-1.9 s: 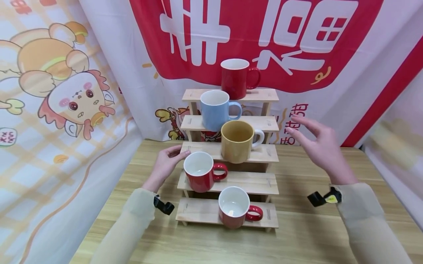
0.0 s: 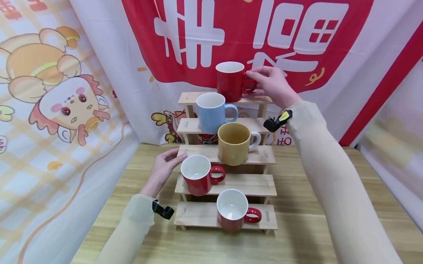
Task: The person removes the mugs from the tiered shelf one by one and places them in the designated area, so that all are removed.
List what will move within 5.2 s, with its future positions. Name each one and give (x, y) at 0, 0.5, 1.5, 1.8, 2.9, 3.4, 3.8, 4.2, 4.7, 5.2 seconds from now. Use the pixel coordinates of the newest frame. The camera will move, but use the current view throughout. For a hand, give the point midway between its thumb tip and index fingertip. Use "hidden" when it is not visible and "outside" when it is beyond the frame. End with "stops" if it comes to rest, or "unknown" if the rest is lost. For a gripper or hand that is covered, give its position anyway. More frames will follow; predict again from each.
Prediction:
red mug with white interior: (230, 81) (244, 79) (321, 91) (313, 114) (287, 146) (286, 147) stops
right hand: (243, 74) (258, 71) (341, 87) (329, 113) (294, 145) (290, 148) (287, 153) (285, 156) (290, 149) (300, 108)

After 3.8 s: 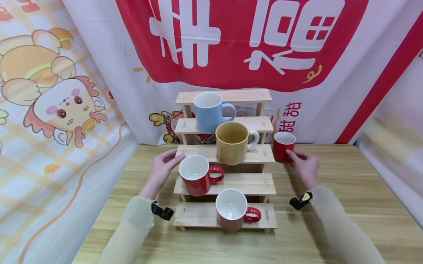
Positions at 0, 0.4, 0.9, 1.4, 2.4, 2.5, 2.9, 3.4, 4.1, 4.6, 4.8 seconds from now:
light blue mug: (208, 112) (208, 112) (208, 112) (208, 112) (209, 112) (208, 112) (209, 112) (208, 112) (232, 89) (277, 93) (294, 95)
right hand: (285, 151) (284, 154) (289, 147) (298, 106) (226, 105) (224, 105) (221, 106) (221, 105) (249, 85) (294, 90) (311, 94)

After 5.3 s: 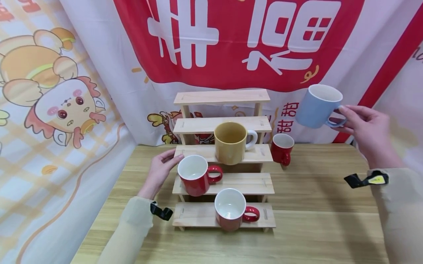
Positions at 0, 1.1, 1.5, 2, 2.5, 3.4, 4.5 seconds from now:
light blue mug: (319, 106) (307, 142) (305, 147) (303, 149) (304, 150) (306, 153) (306, 153)
right hand: (337, 107) (315, 144) (312, 148) (307, 153) (306, 156) (298, 131) (247, 130)

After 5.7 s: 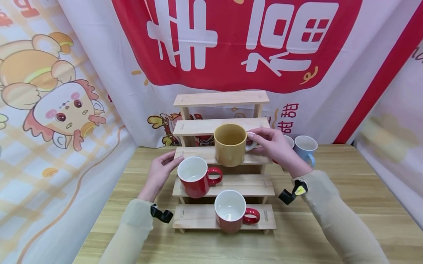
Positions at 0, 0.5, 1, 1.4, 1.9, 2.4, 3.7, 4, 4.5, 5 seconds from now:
mustard yellow mug with white handle: (230, 145) (230, 146) (239, 147) (260, 146) (291, 141) (317, 136) (338, 138) (334, 146) (328, 149) (328, 150)
right hand: (244, 135) (244, 138) (253, 140) (276, 140) (310, 139) (337, 138) (349, 139) (344, 147) (335, 150) (333, 154)

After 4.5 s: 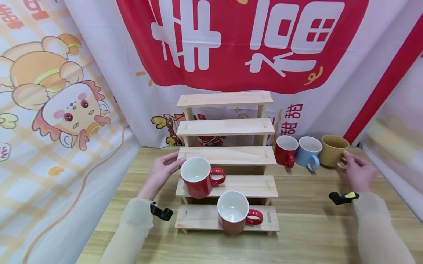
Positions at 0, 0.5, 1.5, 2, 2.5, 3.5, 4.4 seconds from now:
right hand: (340, 152) (338, 155) (345, 141) (303, 124) (236, 157) (209, 173) (214, 166)

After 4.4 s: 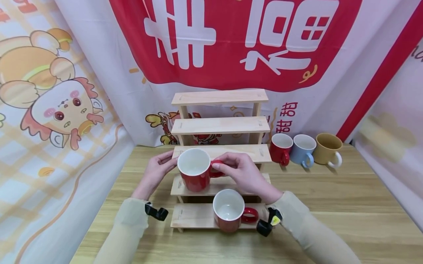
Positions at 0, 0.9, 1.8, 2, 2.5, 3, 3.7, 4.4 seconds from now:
red mug with white interior: (195, 170) (253, 149) (304, 141) (311, 140) (305, 152) (294, 167) (286, 173) (285, 176)
right hand: (210, 165) (270, 148) (322, 146) (328, 147) (319, 157) (307, 169) (296, 175) (295, 181)

